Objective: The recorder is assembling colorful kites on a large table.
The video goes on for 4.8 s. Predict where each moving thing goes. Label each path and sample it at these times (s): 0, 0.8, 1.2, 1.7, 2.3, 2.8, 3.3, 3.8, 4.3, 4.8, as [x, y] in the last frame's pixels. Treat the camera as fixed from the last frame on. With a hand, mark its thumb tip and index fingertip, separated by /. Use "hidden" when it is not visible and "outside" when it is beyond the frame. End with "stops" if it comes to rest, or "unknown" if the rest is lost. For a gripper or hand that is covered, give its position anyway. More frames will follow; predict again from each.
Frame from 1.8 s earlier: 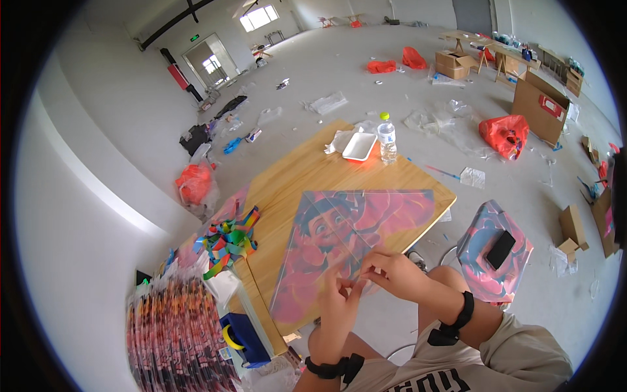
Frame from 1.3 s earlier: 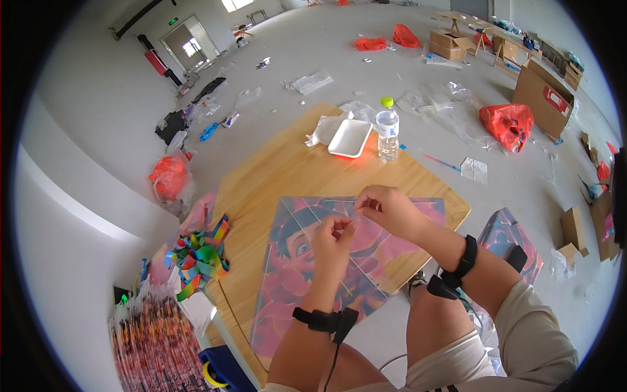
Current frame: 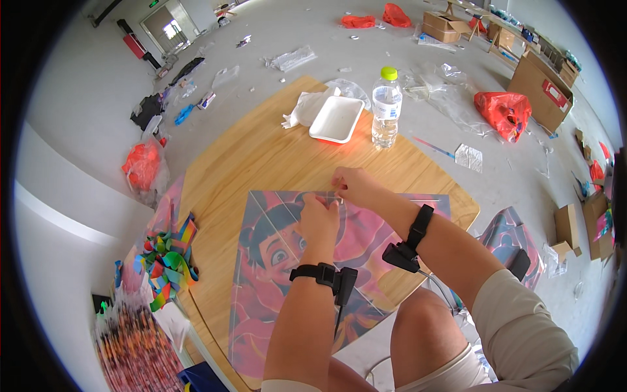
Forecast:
pink cartoon character kite: [310, 267] [310, 267] [310, 267] [313, 258] [312, 241] [310, 247] [307, 248] [310, 246] [307, 253] [308, 254]
left hand: [335, 203]/[320, 201] [302, 268]/[296, 259] [296, 391]/[293, 382] [367, 327]/[345, 306] [352, 312]/[333, 289] [377, 310]/[367, 290] [375, 311]/[361, 294] [377, 310]/[364, 291] [357, 323]/[345, 310] outside
right hand: [339, 193]/[337, 183] [342, 225]/[334, 201] [560, 374]/[505, 383] unknown

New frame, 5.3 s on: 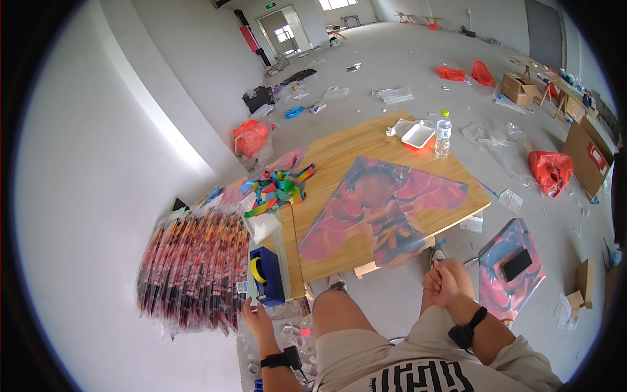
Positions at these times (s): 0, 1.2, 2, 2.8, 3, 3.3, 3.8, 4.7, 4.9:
rainbow ribbon strip: hidden hidden hidden hidden hidden [262, 195] [251, 181] [389, 303] [385, 313]
left hand: [259, 305]/[252, 300] [261, 291]/[264, 293] [297, 240]/[294, 235] [275, 213]/[271, 208] [275, 211]/[272, 209] [270, 204]/[266, 202] [255, 185]/[247, 182] [392, 309]/[391, 292] [391, 320]/[390, 303]
right hand: [435, 261]/[441, 282] [435, 262]/[441, 281] [439, 261]/[445, 281] [450, 259]/[454, 279] [448, 259]/[452, 279] [444, 257]/[449, 277] [434, 259]/[441, 277] [395, 289]/[385, 294] [396, 288]/[387, 292]

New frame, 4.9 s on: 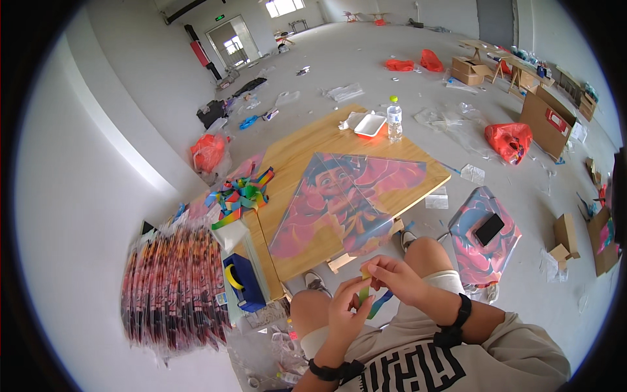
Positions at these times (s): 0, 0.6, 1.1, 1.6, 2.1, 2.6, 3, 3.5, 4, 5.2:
rainbow ribbon strip: [365, 292] [370, 301] [372, 304] [367, 295] [376, 289] [375, 284] [376, 283] [375, 285] [373, 289] [373, 314]
piece of clear tape: hidden hidden hidden hidden hidden hidden hidden [248, 314] [276, 305] [330, 295]
left hand: [374, 298]/[369, 281] [361, 290]/[360, 284] [364, 292]/[362, 287] [361, 290]/[357, 287] [228, 305]/[226, 302] [238, 296]/[244, 297] [228, 295]/[235, 297] [249, 313]/[252, 315] [278, 307]/[277, 303] [345, 302]/[324, 277]
right hand: [371, 266]/[363, 271] [372, 301]/[369, 294] [368, 289]/[370, 283] [366, 287]/[369, 284] [377, 284]/[378, 284] [378, 285]/[379, 284] [379, 283]/[381, 283] [379, 284]/[379, 283] [377, 290]/[377, 289] [369, 306]/[369, 303]

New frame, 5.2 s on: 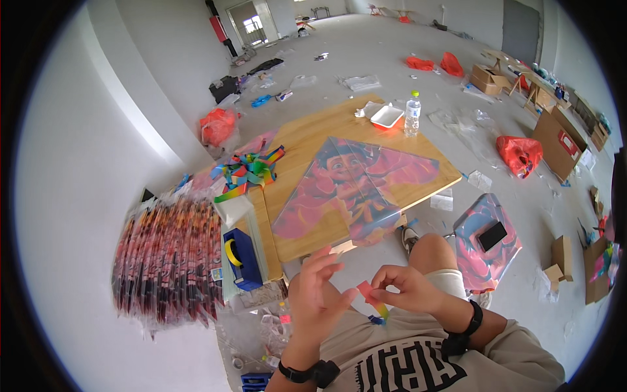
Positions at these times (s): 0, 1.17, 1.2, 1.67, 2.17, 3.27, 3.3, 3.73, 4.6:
rainbow ribbon strip: [377, 304] [370, 291] [370, 291] [369, 290] [370, 289] [370, 290] [370, 290] [373, 294] [375, 297]
piece of clear tape: [338, 279] [349, 280] [349, 280] [349, 277] [349, 277] [350, 278] [350, 278] [349, 278] [315, 275]
left hand: [351, 289]/[334, 259] [345, 283]/[353, 274] [345, 282]/[353, 273] [342, 280]/[351, 270] [342, 281]/[349, 271] [345, 282]/[351, 274] [345, 282]/[351, 273] [345, 283]/[350, 278] [313, 281]/[320, 277]

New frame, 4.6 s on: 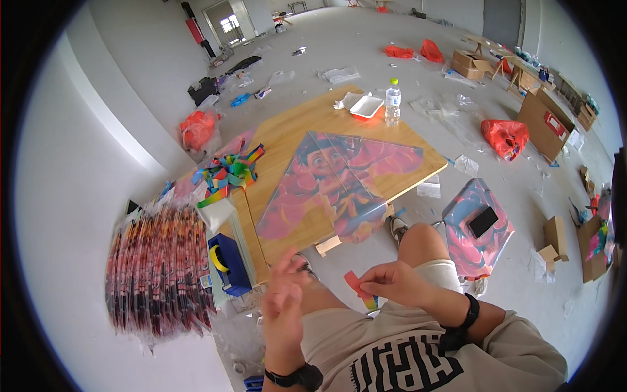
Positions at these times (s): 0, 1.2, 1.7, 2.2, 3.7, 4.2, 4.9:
rainbow ribbon strip: [365, 296] [356, 287] stops
piece of clear tape: [299, 279] [334, 282] [339, 285] [341, 281] [335, 276] stops
left hand: [297, 286]/[304, 281] [321, 282]/[331, 272] [326, 281]/[340, 275] [332, 282]/[344, 277] [320, 275]/[334, 273] stops

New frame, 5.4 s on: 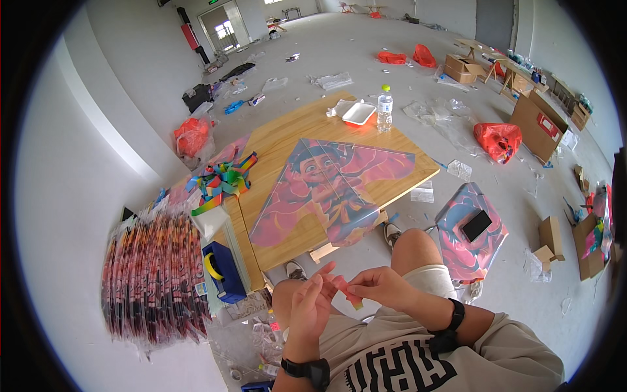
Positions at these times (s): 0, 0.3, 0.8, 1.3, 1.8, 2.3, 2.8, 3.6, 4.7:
rainbow ribbon strip: [354, 298] [355, 299] [355, 299] [355, 300] [356, 302] [355, 302] [353, 300] [351, 301] [317, 270]
piece of clear tape: [331, 280] [331, 280] [331, 279] [331, 279] [331, 280] [331, 280] [331, 281] [339, 280] [298, 241]
left hand: [317, 279]/[331, 278] [313, 278]/[331, 280] [314, 276]/[333, 278] [315, 277]/[330, 276] [315, 276]/[330, 277] [316, 277]/[330, 277] [316, 277]/[330, 277] [339, 285]/[329, 272] [310, 261]/[312, 260]
right hand: [351, 289]/[347, 291] [351, 289]/[347, 290] [351, 288]/[346, 290] [350, 289]/[346, 290] [350, 291]/[346, 292] [350, 291]/[346, 292] [349, 292]/[345, 292] [350, 295]/[342, 283] [296, 239]/[298, 235]

